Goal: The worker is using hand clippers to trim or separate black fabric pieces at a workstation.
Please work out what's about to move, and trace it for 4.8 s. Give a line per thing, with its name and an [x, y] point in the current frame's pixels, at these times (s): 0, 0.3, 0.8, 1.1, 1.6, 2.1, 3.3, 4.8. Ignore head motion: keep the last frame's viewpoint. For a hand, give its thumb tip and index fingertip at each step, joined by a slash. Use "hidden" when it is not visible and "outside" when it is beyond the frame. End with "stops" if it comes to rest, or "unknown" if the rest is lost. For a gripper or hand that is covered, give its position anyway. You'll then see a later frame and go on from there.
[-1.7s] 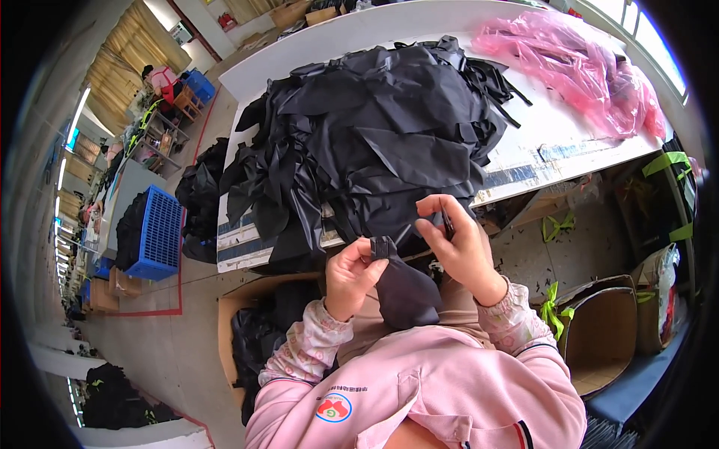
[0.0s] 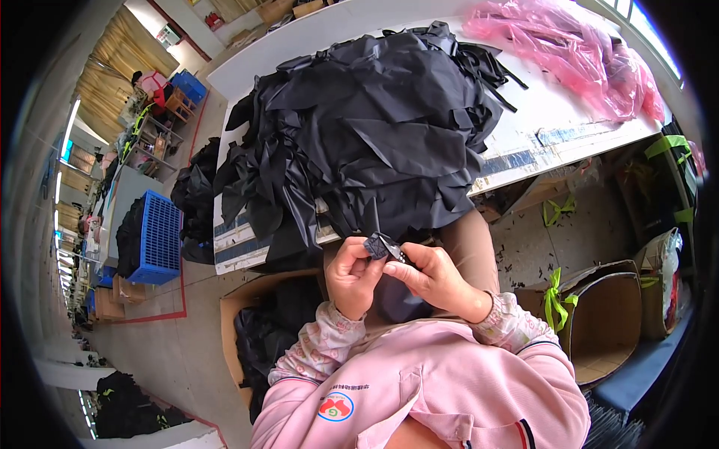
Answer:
small metal thread clippers: [395, 251] [396, 253] [396, 255] [396, 254] [397, 253] [414, 240] [419, 263] [418, 293]
black fabric piece: [395, 290] [396, 292] [394, 292] [396, 292] [394, 294] [398, 285] [397, 297] [394, 318]
left hand: [384, 258]/[379, 255] [388, 262]/[382, 259] [383, 257]/[379, 254] [389, 262]/[385, 258] [393, 266]/[385, 261] [385, 264]/[382, 257] [391, 286]/[395, 278] [388, 311]/[394, 307]
right hand: [388, 270]/[397, 271] [388, 271]/[402, 278] [391, 273]/[401, 285] [388, 270]/[401, 279] [388, 270]/[404, 276] [408, 257]/[420, 267] [418, 284]/[434, 272] [423, 314]/[439, 291]

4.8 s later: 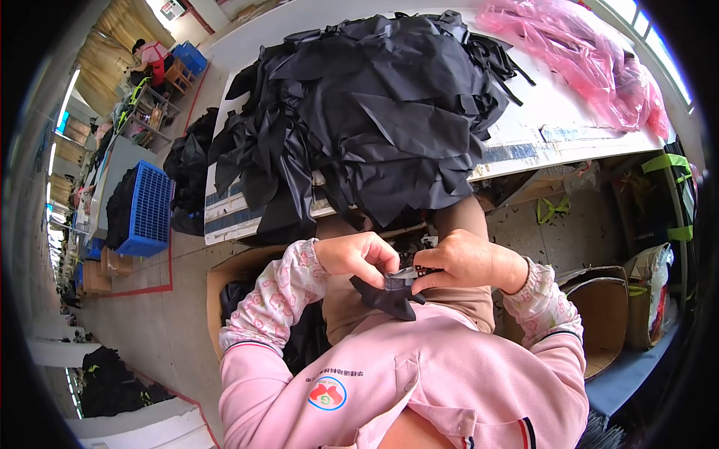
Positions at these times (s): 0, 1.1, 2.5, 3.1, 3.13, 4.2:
small metal thread clippers: [415, 272] [414, 239] [381, 129] [380, 130] [373, 131] [377, 264]
black fabric piece: [388, 296] [391, 271] [290, 289] hidden hidden hidden
black fabric piece: [416, 131] [416, 131] [416, 131] [429, 122] [420, 122] [304, 171]
left hand: [382, 288]/[389, 285] [390, 242]/[394, 234] [295, 317]/[285, 314] [354, 189]/[364, 191] [345, 188]/[356, 189] [263, 205]/[274, 180]
right hand: [418, 294]/[436, 271] [408, 262]/[431, 248] [380, 138]/[391, 129] [382, 137]/[384, 127] [379, 138]/[380, 128] [381, 272]/[363, 256]

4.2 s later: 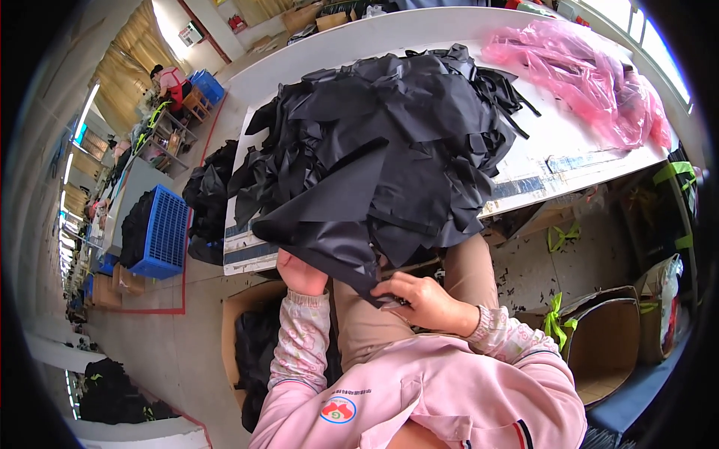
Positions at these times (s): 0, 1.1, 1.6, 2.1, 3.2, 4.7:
small metal thread clippers: [393, 300] [496, 249] [493, 238] [429, 262] [431, 263] [408, 274]
black fabric piece: [331, 219] [424, 268] [386, 262] [395, 291] [419, 299] [400, 258]
left hand: [286, 242]/[296, 219] [400, 242]/[405, 221] [375, 259]/[377, 252] [402, 282]/[391, 271] [407, 290]/[407, 275] [386, 270]/[386, 262]
right hand: [397, 307]/[380, 292] [465, 238]/[458, 234] [469, 237]/[464, 218] [415, 264]/[419, 257] [416, 270]/[426, 268] [402, 289]/[408, 296]

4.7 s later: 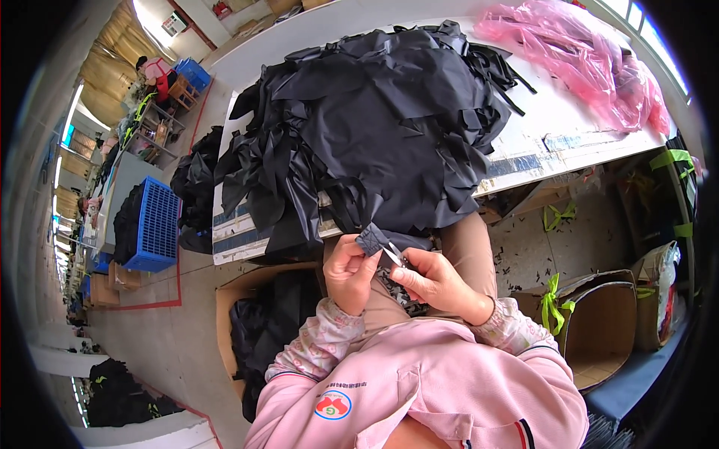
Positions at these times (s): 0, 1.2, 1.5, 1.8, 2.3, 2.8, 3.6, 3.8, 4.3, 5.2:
small metal thread clippers: [399, 258] [399, 259] [400, 259] [399, 259] [402, 255] [413, 255] [418, 261] [422, 264] [423, 279] [417, 295]
black fabric piece: [388, 244] [387, 246] [391, 246] [390, 245] [398, 246] [405, 273] [410, 283] [410, 288] [411, 304] [413, 316]
left hand: [376, 254]/[376, 246] [384, 260]/[380, 249] [388, 262]/[385, 255] [386, 262]/[386, 254] [390, 267]/[390, 259] [388, 269]/[391, 261] [396, 282]/[400, 273] [393, 282]/[398, 276] [384, 289]/[388, 288] [389, 309]/[393, 308]
right hand: [392, 274]/[400, 281] [392, 276]/[405, 280] [392, 274]/[405, 279] [392, 272]/[401, 274] [396, 270]/[414, 271] [407, 270]/[423, 273] [416, 281]/[437, 272] [420, 283]/[438, 274] [424, 301]/[438, 283] [416, 315]/[434, 299]

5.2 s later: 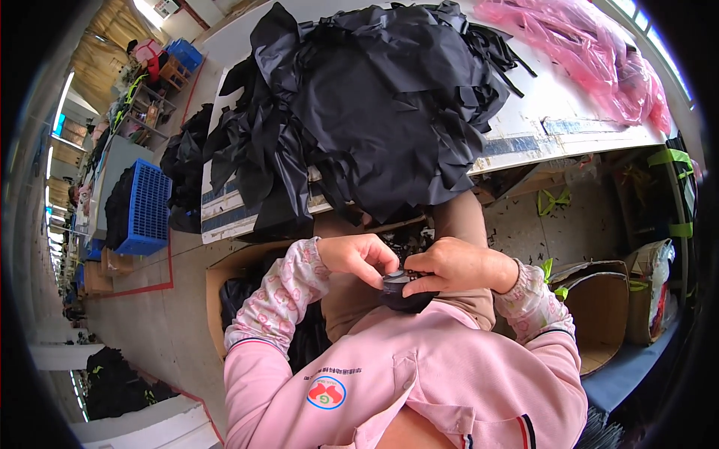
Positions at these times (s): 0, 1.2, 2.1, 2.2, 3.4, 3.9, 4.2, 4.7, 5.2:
small metal thread clippers: [409, 275] [411, 241] [409, 209] [404, 214] [425, 224] [446, 194] [474, 200] [476, 209] [485, 208]
black fabric piece: [404, 296] [402, 250] [291, 293] [291, 293] hidden hidden hidden hidden hidden
black fabric piece: [373, 129] [373, 129] [373, 129] [373, 129] [364, 133] [398, 238] [393, 234] [405, 239] [408, 239]
left hand: [380, 288]/[384, 287] [394, 244]/[398, 238] [299, 340]/[292, 332] [304, 329]/[298, 323] [323, 145]/[326, 145] [344, 200]/[352, 197] [340, 207]/[349, 202] [362, 230]/[360, 217] [373, 241]/[363, 216]
right hand: [408, 295]/[427, 279] [403, 260]/[426, 250] [410, 220]/[414, 200] [408, 219]/[409, 197] [416, 225]/[418, 215] [441, 199]/[420, 197] [454, 202]/[443, 202] [443, 212]/[453, 211] [454, 207]/[459, 209]

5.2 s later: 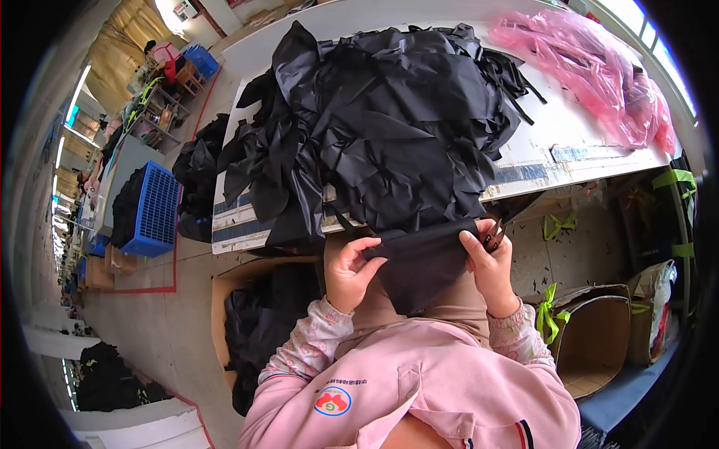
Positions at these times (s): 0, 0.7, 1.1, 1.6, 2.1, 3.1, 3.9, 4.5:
small metal thread clippers: [494, 236] [425, 260] [439, 256] [440, 250] [441, 239] [406, 260] [410, 259] [422, 264]
black fabric piece: [421, 264] [400, 279] [407, 283] [421, 279] [422, 285] [400, 238] [399, 241] [411, 266]
left hand: [385, 263]/[377, 239] [389, 263]/[389, 245] [387, 259]/[395, 252] [402, 267]/[406, 257] [397, 273]/[401, 261] [392, 263]/[391, 255] [399, 269]/[398, 262] [395, 277]/[399, 269]
right hand: [465, 234]/[470, 235] [414, 263]/[416, 248] [413, 270]/[421, 262] [416, 260]/[425, 261] [414, 256]/[417, 250] [398, 273]/[412, 277] [402, 272]/[422, 274] [415, 283]/[436, 276]

